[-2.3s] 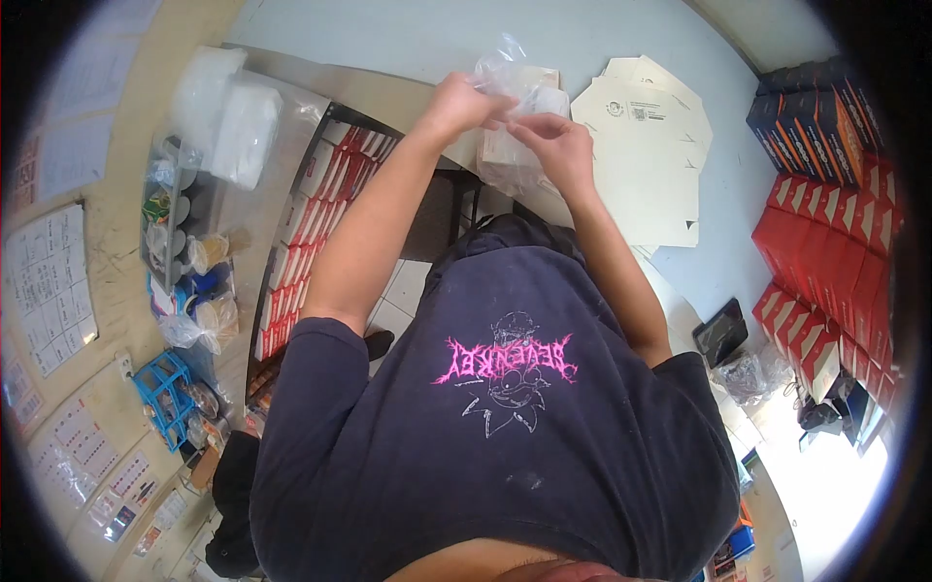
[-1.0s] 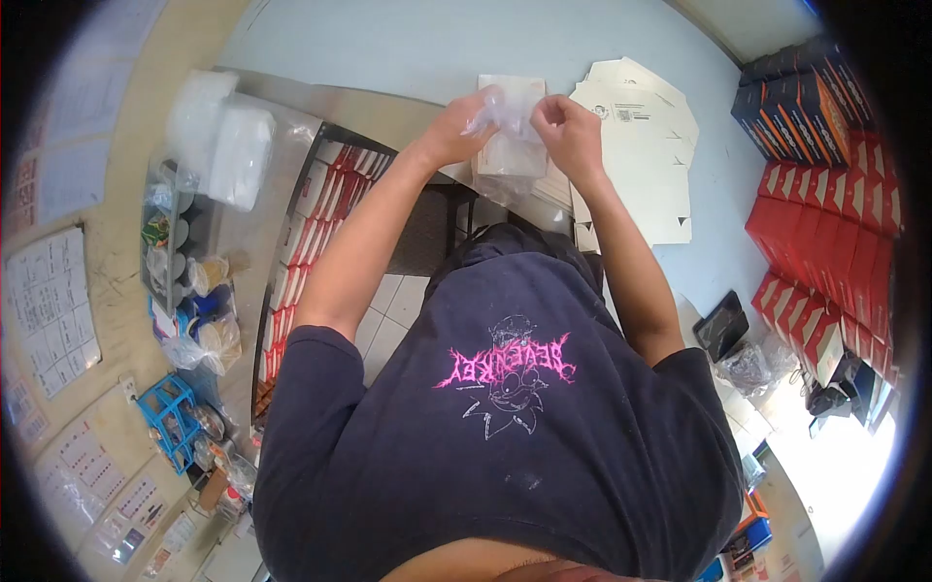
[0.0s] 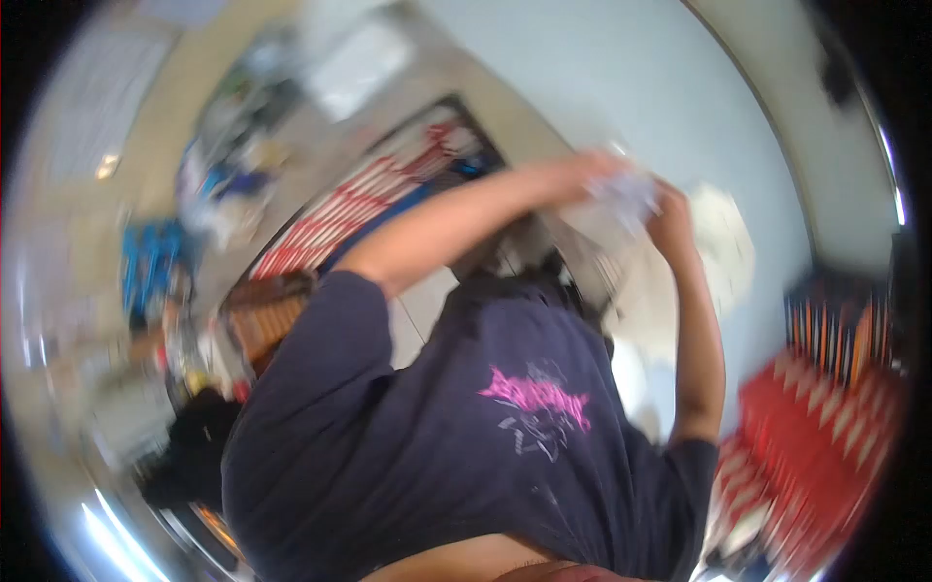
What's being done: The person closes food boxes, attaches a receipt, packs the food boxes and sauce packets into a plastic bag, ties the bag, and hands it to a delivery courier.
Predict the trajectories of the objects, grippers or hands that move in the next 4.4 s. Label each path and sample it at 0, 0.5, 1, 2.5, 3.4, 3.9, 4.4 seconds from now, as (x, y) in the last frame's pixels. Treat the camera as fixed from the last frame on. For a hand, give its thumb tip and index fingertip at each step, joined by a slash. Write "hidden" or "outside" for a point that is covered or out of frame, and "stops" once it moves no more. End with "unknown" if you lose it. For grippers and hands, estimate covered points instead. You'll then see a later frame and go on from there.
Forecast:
cup of amber drink in a small clear bag: (266, 153) (266, 153) (266, 153) (295, 287) (360, 267) (348, 274) (288, 261)
left hand: (616, 194)/(628, 185) (375, 139)/(357, 129) (234, 153)/(234, 161) (239, 262)/(217, 242) (306, 244)/(283, 212) (308, 259)/(306, 242) (264, 253)/(277, 245)
right hand: (646, 202)/(640, 188) (653, 119)/(645, 89) (256, 140)/(272, 132) (287, 253)/(262, 244) (368, 228)/(345, 225) (289, 103)/(289, 103) (248, 86)/(252, 78)

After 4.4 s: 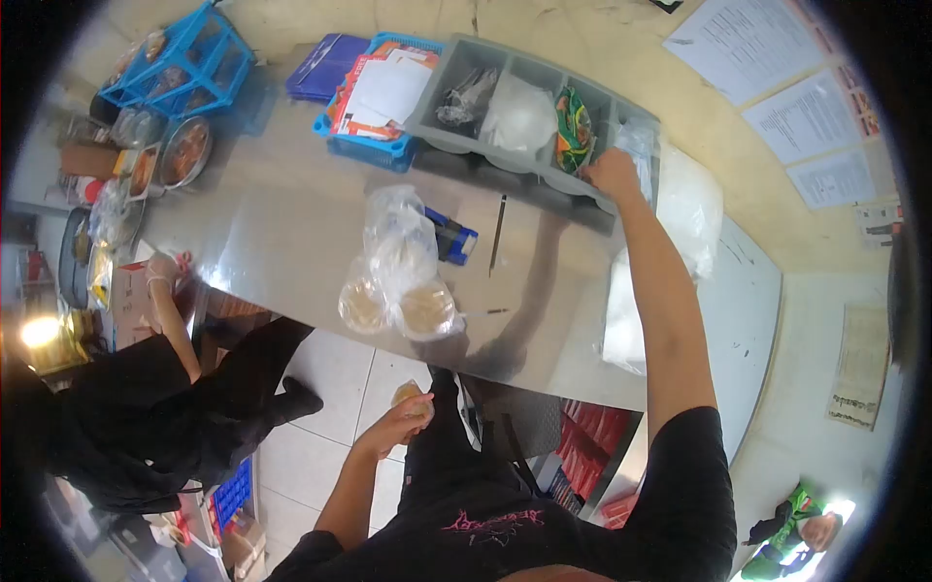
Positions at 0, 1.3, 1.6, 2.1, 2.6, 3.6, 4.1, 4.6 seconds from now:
clear plastic bag with food boxes and receipt: (629, 530) (629, 530) (629, 530) (651, 539) (670, 530) (680, 554) (680, 554) (677, 547)
cup of amber drink in a small clear bag: (409, 397) (465, 436) (570, 525) (640, 570) (667, 541) (678, 574) (662, 548) (683, 526)
left hand: (431, 417)/(434, 396) (475, 478)/(485, 476) (560, 557)/(566, 551) (645, 581)/(648, 573) (681, 550)/(682, 541) outside (686, 553)/(690, 543) (704, 535)/(699, 527)
right hand: (589, 168)/(600, 166) (663, 424)/(658, 413) (648, 571)/(652, 566) (684, 554)/(675, 551) (686, 543)/(690, 536) (687, 578)/(686, 570) (688, 552)/(688, 546) (684, 542)/(684, 536)

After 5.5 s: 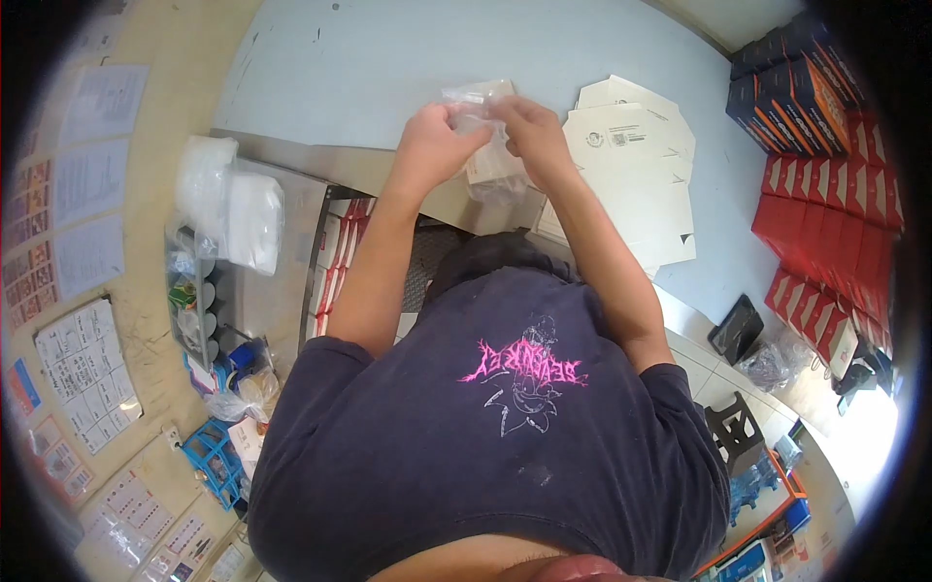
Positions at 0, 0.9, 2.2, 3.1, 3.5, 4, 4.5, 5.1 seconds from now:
clear plastic bag with food boxes and receipt: (492, 145) (499, 148) (468, 126) (468, 126) (468, 126) (468, 126) (470, 113) (465, 110)
cup of amber drink in a small clear bag: hidden (447, 156) (427, 159) (404, 188) (402, 176) (407, 184) (422, 166) (417, 157)
left hand: (488, 124)/(471, 118) (453, 114)/(465, 111) (440, 131)/(425, 132) (410, 157)/(410, 146) (404, 154)/(406, 154) (409, 153)/(405, 142) (402, 147)/(409, 133) (404, 142)/(400, 109)
right hand: (494, 103)/(482, 109) (497, 94)/(487, 90) (471, 104)/(460, 98) (446, 133)/(451, 136) (454, 131)/(462, 137) (426, 132)/(437, 141) (421, 134)/(431, 136) (424, 125)/(433, 128)

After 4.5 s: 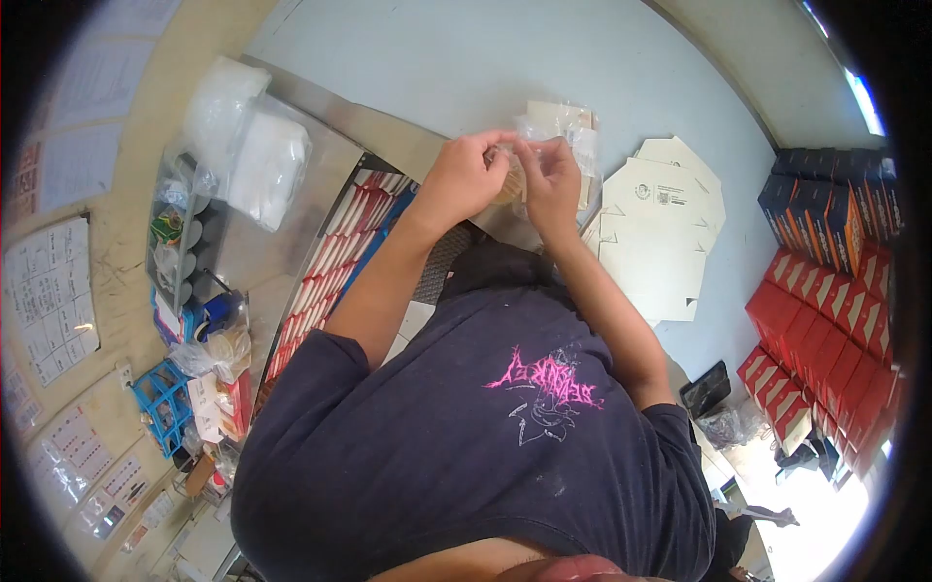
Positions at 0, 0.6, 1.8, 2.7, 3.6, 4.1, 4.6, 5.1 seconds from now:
clear plastic bag with food boxes and receipt: (568, 143) (567, 139) (555, 156) (547, 164) (533, 149) stops
cup of amber drink in a small clear bag: (508, 180) (511, 172) (514, 159) (511, 150) (494, 134) (489, 123) stops
left hand: (498, 155)/(505, 141) (509, 154)/(511, 115) (506, 134)/(490, 112) (524, 110)/(509, 99) (515, 107)/(500, 85) (512, 104)/(501, 79) (513, 109)/(499, 84) (510, 110)/(495, 89)
right hand: (517, 147)/(525, 153) (529, 142)/(532, 146) (550, 139)/(553, 141) (543, 119)/(543, 116) (537, 111)/(544, 104) (531, 107)/(546, 97) (530, 110)/(538, 90) (523, 111)/(523, 86)

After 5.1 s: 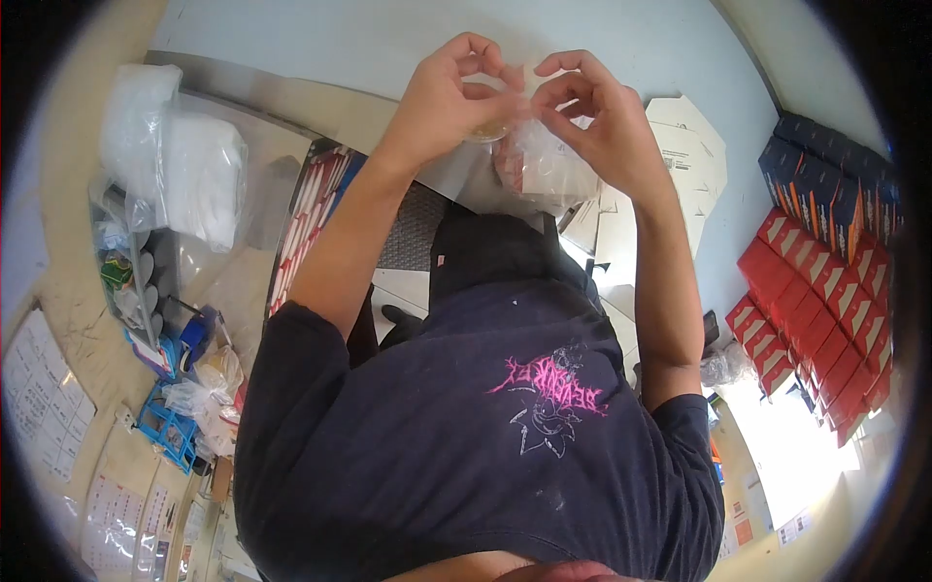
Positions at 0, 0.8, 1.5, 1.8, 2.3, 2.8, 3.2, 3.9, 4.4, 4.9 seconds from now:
clear plastic bag with food boxes and receipt: (542, 151) (546, 154) (551, 148) (558, 136) (566, 193) (594, 216) (753, 315) (750, 539) (755, 500) (820, 476)
cup of amber drink in a small clear bag: (489, 127) (508, 129) (504, 124) (489, 119) (566, 131) (751, 201) hidden hidden (847, 472) hidden
left hand: (522, 104)/(498, 71) (538, 120)/(521, 89) (527, 113)/(517, 80) (507, 128)/(502, 87) (542, 96)/(554, 83) (479, 107)/(491, 84) (503, 152)/(655, 116) unknown
right hand: (543, 108)/(544, 72) (548, 108)/(579, 94) (553, 107)/(556, 100) (589, 127)/(601, 85) (556, 140)/(563, 131) (760, 248)/(709, 239) unknown

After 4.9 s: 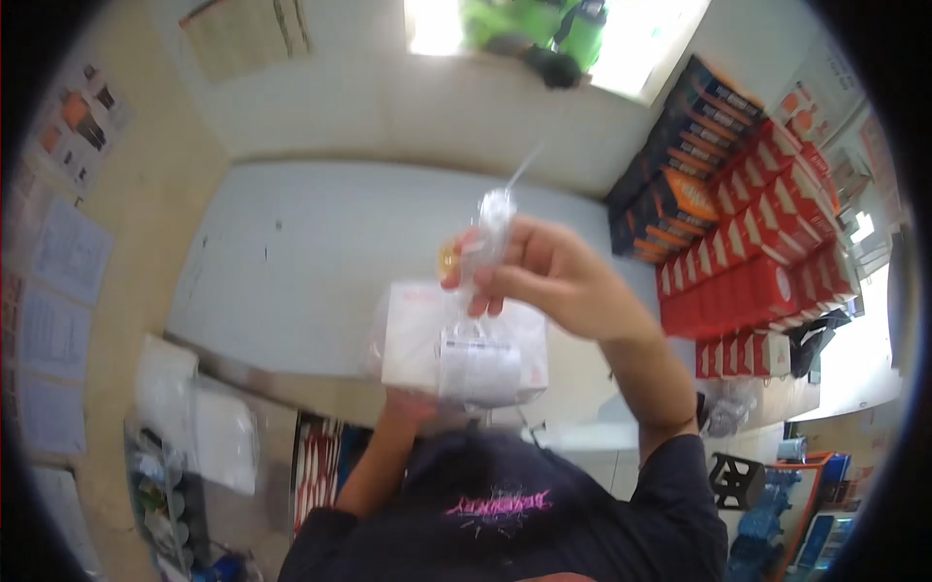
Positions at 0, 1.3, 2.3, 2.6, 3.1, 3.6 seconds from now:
clear plastic bag with food boxes and receipt: (463, 343) (497, 183) (514, 66) hidden hidden hidden
cup of amber drink in a small clear bag: (451, 260) (495, 117) (520, 11) hidden hidden hidden
thin white cable tie: (523, 166) (550, 57) hidden hidden hidden hidden
right hand: (481, 273)/(459, 252) (514, 84)/(504, 106) outside (584, 160)/(581, 178) (501, 517)/(505, 515) (477, 558)/(478, 547)

